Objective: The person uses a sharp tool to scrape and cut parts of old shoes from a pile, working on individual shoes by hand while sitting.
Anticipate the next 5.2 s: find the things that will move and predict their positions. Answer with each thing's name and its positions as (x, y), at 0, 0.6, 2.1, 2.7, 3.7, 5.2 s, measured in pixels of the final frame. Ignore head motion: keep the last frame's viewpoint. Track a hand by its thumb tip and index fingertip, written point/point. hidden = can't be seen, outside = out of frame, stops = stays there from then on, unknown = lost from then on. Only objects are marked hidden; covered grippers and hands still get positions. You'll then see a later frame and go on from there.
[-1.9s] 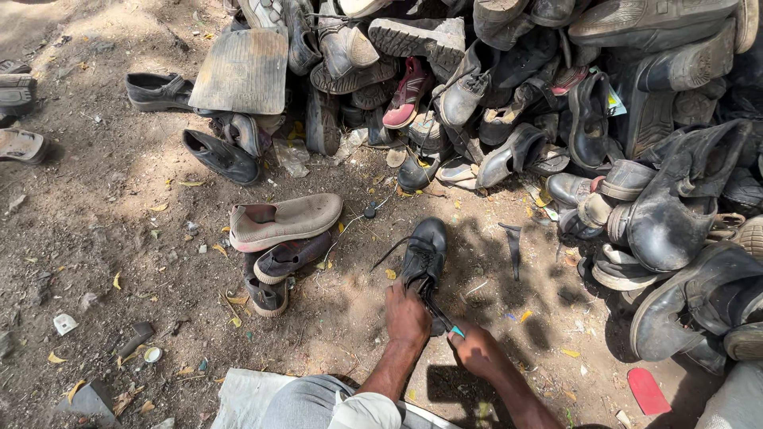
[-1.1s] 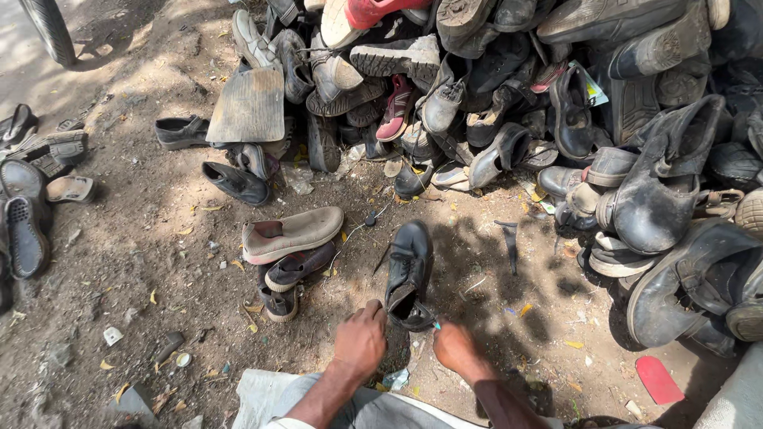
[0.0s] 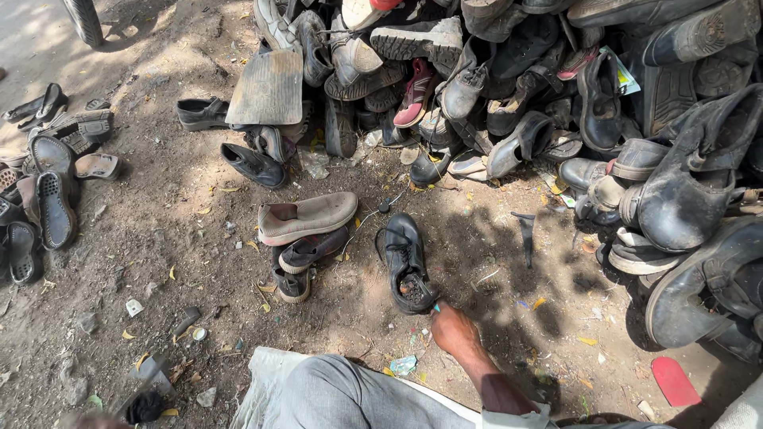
knife with teal handle: (435, 306) (445, 307) (435, 308) (428, 315) (450, 320) (450, 323)
black lace-up shoe: (405, 262) (406, 252) (397, 257) (398, 256) (403, 269) (415, 297)
left hand: (174, 382)/(161, 375) (426, 305)/(423, 295) (432, 283)/(432, 278) (430, 277)/(431, 273) (427, 293)/(427, 290) (449, 277)/(448, 277)
right hand: (438, 318)/(442, 307) (444, 310)/(445, 320) (430, 314)/(428, 325) (422, 323)/(421, 332) (446, 324)/(446, 336) (446, 321)/(445, 339)

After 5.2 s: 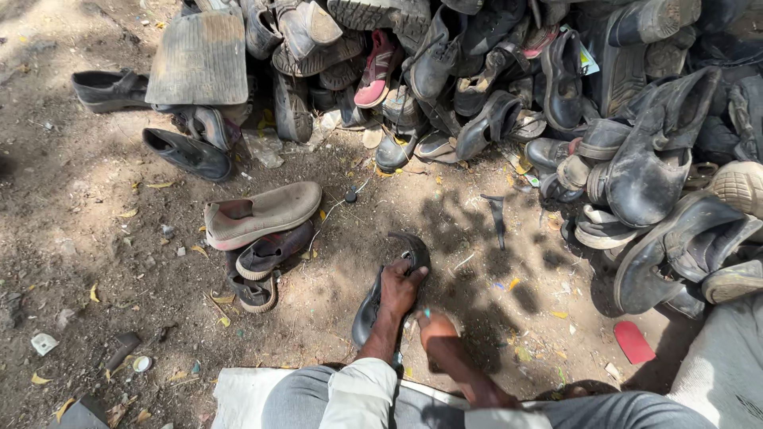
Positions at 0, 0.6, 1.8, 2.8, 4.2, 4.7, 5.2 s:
knife with teal handle: (426, 312) (419, 316) (427, 304) (429, 289) hidden (448, 318) (443, 321)
black lace-up shoe: (389, 290) (390, 294) (399, 285) (403, 270) (396, 272) (400, 274) (389, 276)
left hand: (424, 267)/(422, 267) (422, 264)/(420, 268) (425, 271)/(405, 264) (424, 250)/(412, 251) (411, 243)/(405, 255) (391, 250)/(373, 245) (433, 301)/(431, 280)
right hand: (421, 311)/(421, 329) (413, 325)/(417, 340) (427, 307)/(434, 316) (428, 296)/(435, 298) (402, 357)/(402, 368) (444, 323)/(447, 318) (439, 324)/(440, 322)

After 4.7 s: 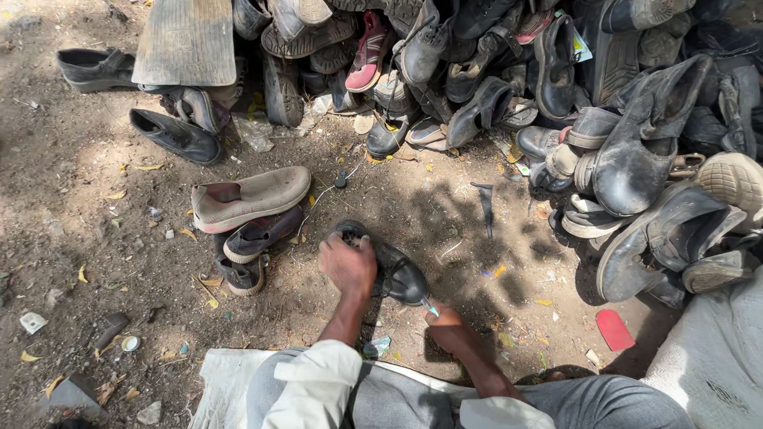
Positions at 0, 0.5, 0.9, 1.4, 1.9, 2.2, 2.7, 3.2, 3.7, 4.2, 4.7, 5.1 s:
knife with teal handle: (430, 307) (425, 310) (419, 327) (403, 328) (428, 287) (429, 293) (423, 286) (414, 313) (403, 319) stops
black lace-up shoe: (383, 265) (372, 267) (370, 271) (371, 265) (375, 290) (378, 290) (378, 286) (377, 284) (379, 283) (383, 278) stops
left hand: (374, 241)/(356, 236) (415, 291)/(414, 270) (418, 279)/(413, 269) (418, 266)/(412, 262) (415, 256)/(393, 245) (431, 281)/(409, 250) (421, 259)/(419, 252) (414, 246)/(411, 244) (416, 242)/(410, 242) (416, 272)/(391, 231) (422, 262)/(396, 230) (423, 262)/(395, 230)
right hand: (426, 312)/(429, 308) (422, 313)/(422, 312) (416, 336)/(420, 337) (398, 336)/(400, 344) (423, 292)/(428, 290) (423, 293)/(427, 293) (419, 289)/(424, 292) (411, 317)/(417, 324) (400, 332)/(409, 339) (400, 319)/(408, 315) (406, 329)/(417, 328) (404, 328)/(412, 324)

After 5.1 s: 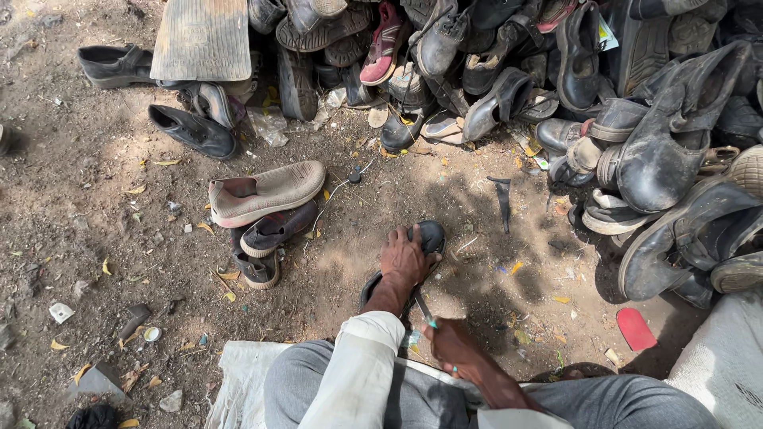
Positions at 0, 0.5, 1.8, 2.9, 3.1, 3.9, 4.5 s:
knife with teal handle: (427, 313) (421, 307) (469, 302) (470, 287) (455, 293) hidden hidden
black lace-up shoe: (405, 268) (404, 265) (417, 272) (407, 261) (202, 135) hidden hidden
dusty black strap shoe: (676, 136) (676, 136) (676, 136) (676, 136) (676, 136) (686, 131) (425, 233)
left hand: (442, 257)/(414, 223) (442, 269)/(412, 224) (225, 289)/(220, 276) (396, 284)/(373, 255) (253, 186)/(198, 164) (694, 109)/(719, 80) (431, 255)/(423, 243)
right hand: (422, 322)/(429, 319) (418, 316)/(431, 307) (474, 321)/(481, 316) (491, 312)/(488, 296) (476, 312)/(470, 295) (472, 314)/(466, 303) (480, 308)/(475, 298)

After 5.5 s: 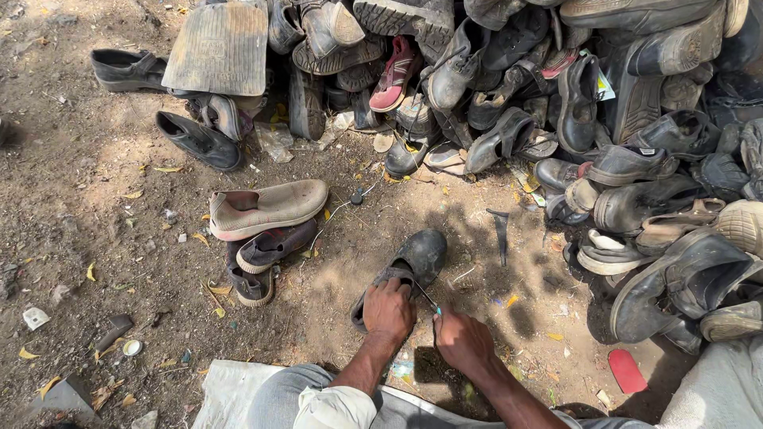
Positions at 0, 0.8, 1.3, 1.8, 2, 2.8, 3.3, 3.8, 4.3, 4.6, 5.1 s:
knife with teal handle: (433, 304) (425, 300) (425, 316) (420, 325) (420, 326) (407, 320) (406, 314) (406, 330) (406, 320) (413, 329) (405, 318)
dusty black strap shoe: (403, 275) (406, 278) (405, 280) (404, 279) (404, 274) (405, 270) (405, 266) (408, 268) (408, 264) (406, 259) (397, 254)
left hand: (411, 302)/(406, 297) (415, 302)/(406, 301) (412, 299)/(406, 294) (411, 295)/(402, 287) (411, 296)/(402, 287) (411, 288)/(403, 275) (408, 283)/(406, 274) (410, 308)/(388, 296) (408, 319)/(405, 305) (409, 291)/(401, 285) (411, 291)/(405, 291)
right hand: (438, 322)/(441, 309) (435, 325)/(434, 327) (429, 338)/(432, 333) (417, 333)/(416, 343) (414, 315)/(407, 325) (398, 322)/(394, 330) (397, 320)/(391, 329) (399, 336)/(396, 343) (405, 322)/(401, 331) (409, 331)/(408, 336) (400, 328)/(394, 334)

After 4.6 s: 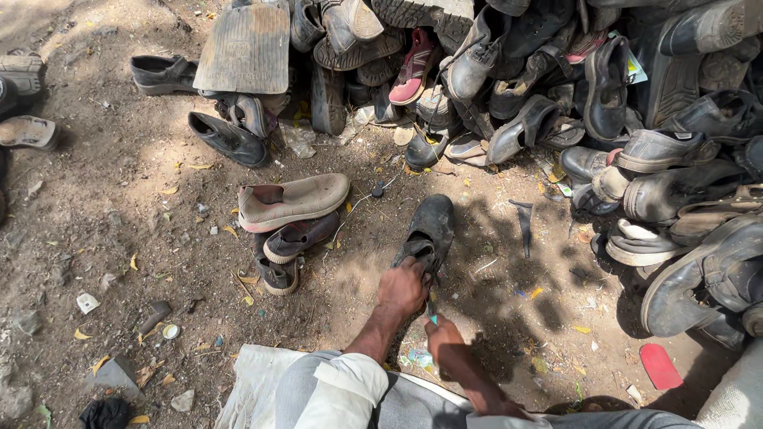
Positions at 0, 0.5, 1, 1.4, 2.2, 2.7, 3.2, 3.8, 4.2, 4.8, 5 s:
knife with teal handle: (433, 315) (424, 304) (423, 313) (424, 317) (469, 275) (446, 298) (443, 287) (440, 274) (443, 284) hidden hidden
dusty black strap shoe: (424, 245) (415, 241) (413, 235) (416, 232) (416, 232) (412, 236) (413, 239) (407, 235) (411, 232) (396, 239) (397, 243)
left hand: (427, 277)/(420, 271) (430, 277)/(424, 277) (435, 273)/(429, 274) (440, 284)/(437, 284) (420, 262)/(418, 269) (409, 261)/(408, 256) (406, 284)/(401, 257) (420, 277)/(403, 276) (410, 266)/(409, 274) (406, 265)/(401, 262) (407, 250)/(399, 253)
right hand: (429, 317)/(428, 322) (420, 314)/(415, 320) (419, 314)/(418, 322) (418, 325)/(422, 324) (471, 304)/(468, 311) (449, 314)/(451, 315) (450, 303)/(443, 293) (447, 282)/(440, 273) (447, 293)/(445, 284) (419, 295)/(418, 296) (415, 293)/(418, 301)

